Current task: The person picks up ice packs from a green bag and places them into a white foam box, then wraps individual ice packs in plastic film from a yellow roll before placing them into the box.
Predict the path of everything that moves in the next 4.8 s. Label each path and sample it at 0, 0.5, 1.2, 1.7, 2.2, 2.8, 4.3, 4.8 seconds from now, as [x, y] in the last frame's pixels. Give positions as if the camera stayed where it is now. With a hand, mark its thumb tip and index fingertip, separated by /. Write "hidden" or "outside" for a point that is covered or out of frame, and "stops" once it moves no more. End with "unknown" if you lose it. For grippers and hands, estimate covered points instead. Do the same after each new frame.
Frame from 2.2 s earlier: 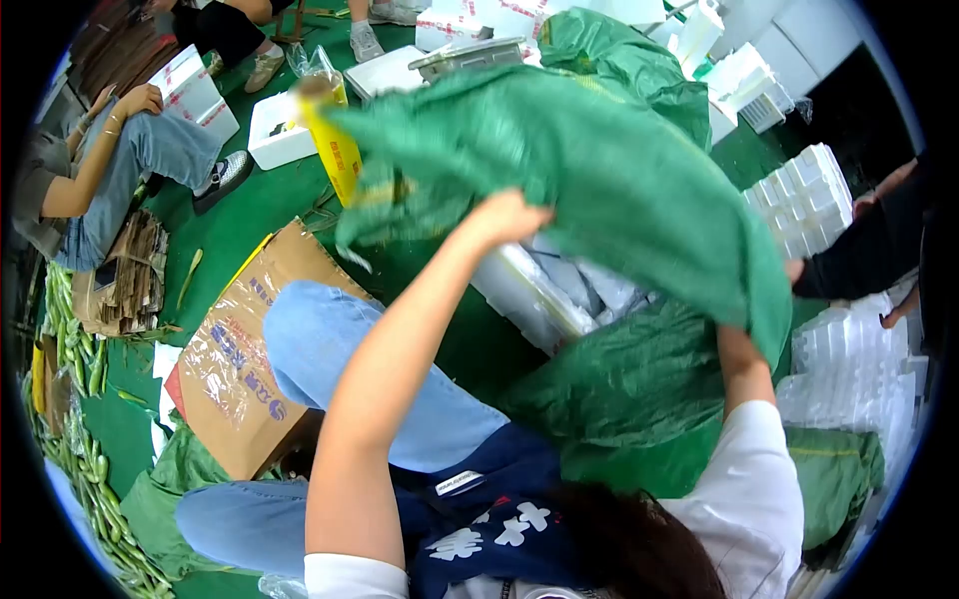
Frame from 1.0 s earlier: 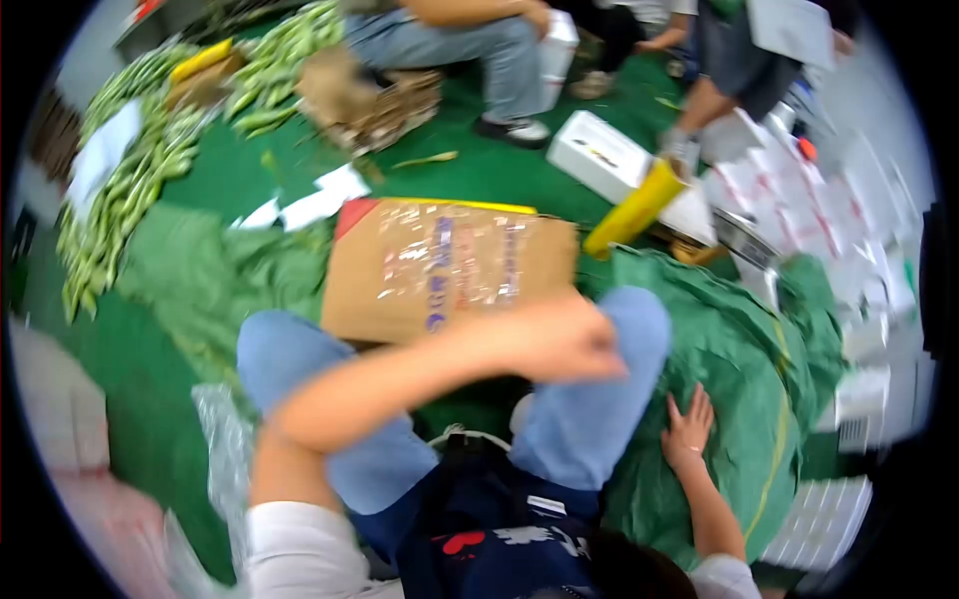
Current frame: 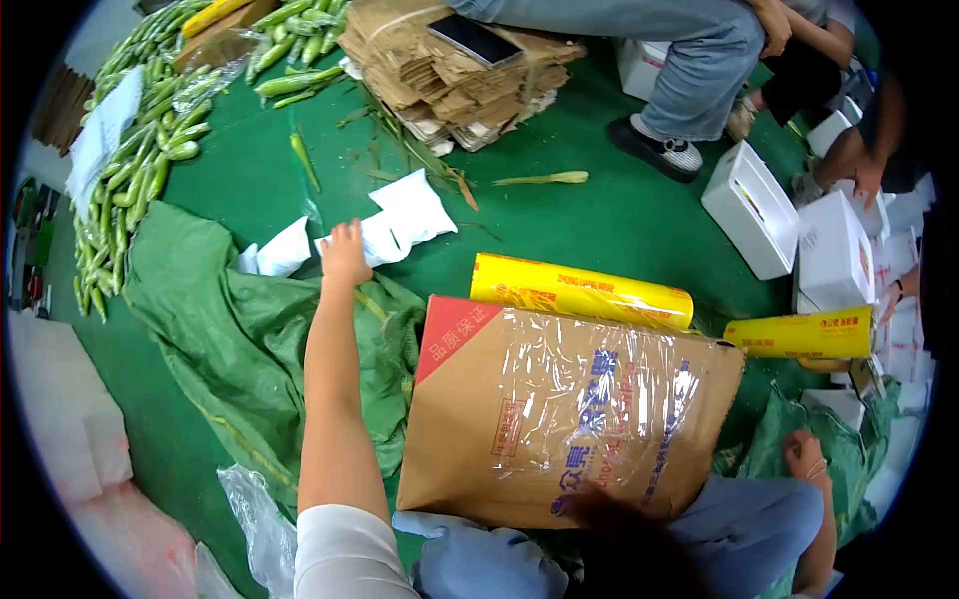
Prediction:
white ice pack: [373, 240] [271, 296] [729, 476] [617, 422] [611, 431] [612, 438] [601, 497] [624, 579]
clear plastic wrapping film: [596, 404] [596, 404] [596, 404] [596, 404] [614, 431] [638, 439] [652, 466] [702, 550]
left hand: [366, 276]/[354, 224] [271, 361]/[268, 273] [498, 472]/[447, 437] [502, 466]/[489, 477] [514, 465]/[517, 482] [541, 462]/[543, 482] [587, 515]/[596, 470] [633, 598]/[655, 564]
right hand: [792, 452]/[792, 442] [680, 546]/[731, 469] [684, 527]/[752, 476] [619, 462]/[664, 406] [621, 467]/[659, 413] [624, 472]/[661, 421] [686, 511]/[686, 501] [678, 571]/[618, 544]

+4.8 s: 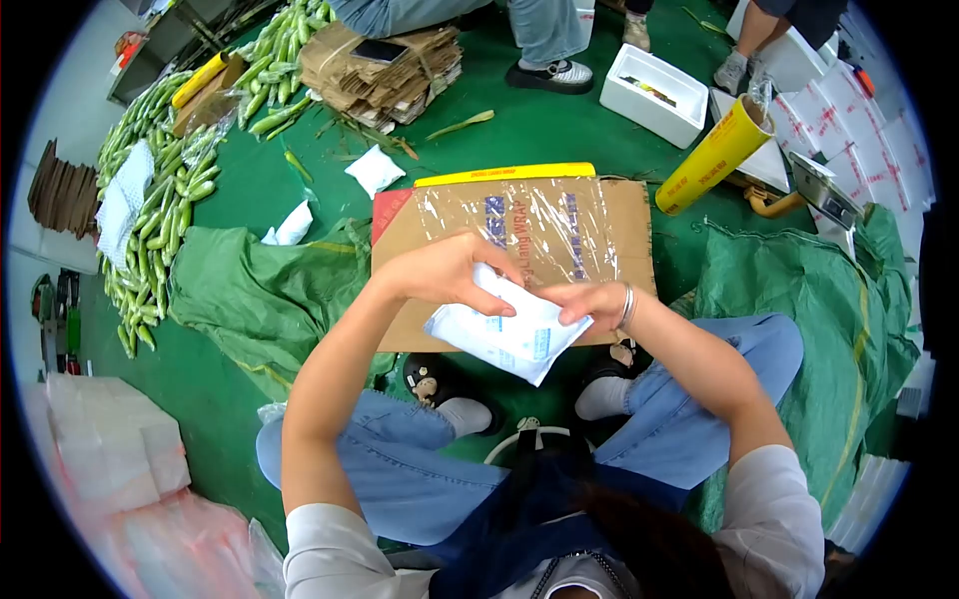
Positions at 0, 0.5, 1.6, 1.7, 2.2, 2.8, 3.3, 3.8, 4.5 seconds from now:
white ice pack: [509, 325] [524, 227] [525, 245] [529, 248] [499, 339] [522, 284] [500, 355] [505, 353] [488, 436]
clear plastic wrapping film: [517, 232] [517, 232] [556, 219] [554, 216] [513, 250] [511, 232] [493, 234] stops
left hand: [503, 323]/[519, 294] [451, 284]/[426, 275] [509, 266]/[518, 219] [513, 274]/[519, 224] [506, 298]/[493, 303] [522, 288]/[495, 260] [523, 330]/[530, 356] [460, 318]/[496, 322] [501, 392]/[521, 363]
right hand: [559, 311]/[514, 311] [538, 286]/[552, 206] [588, 272]/[597, 256] [607, 237]/[608, 233] [538, 355]/[542, 304] [494, 244]/[479, 249] [492, 274]/[479, 262] [559, 274]/[534, 287] [466, 449]/[467, 435]

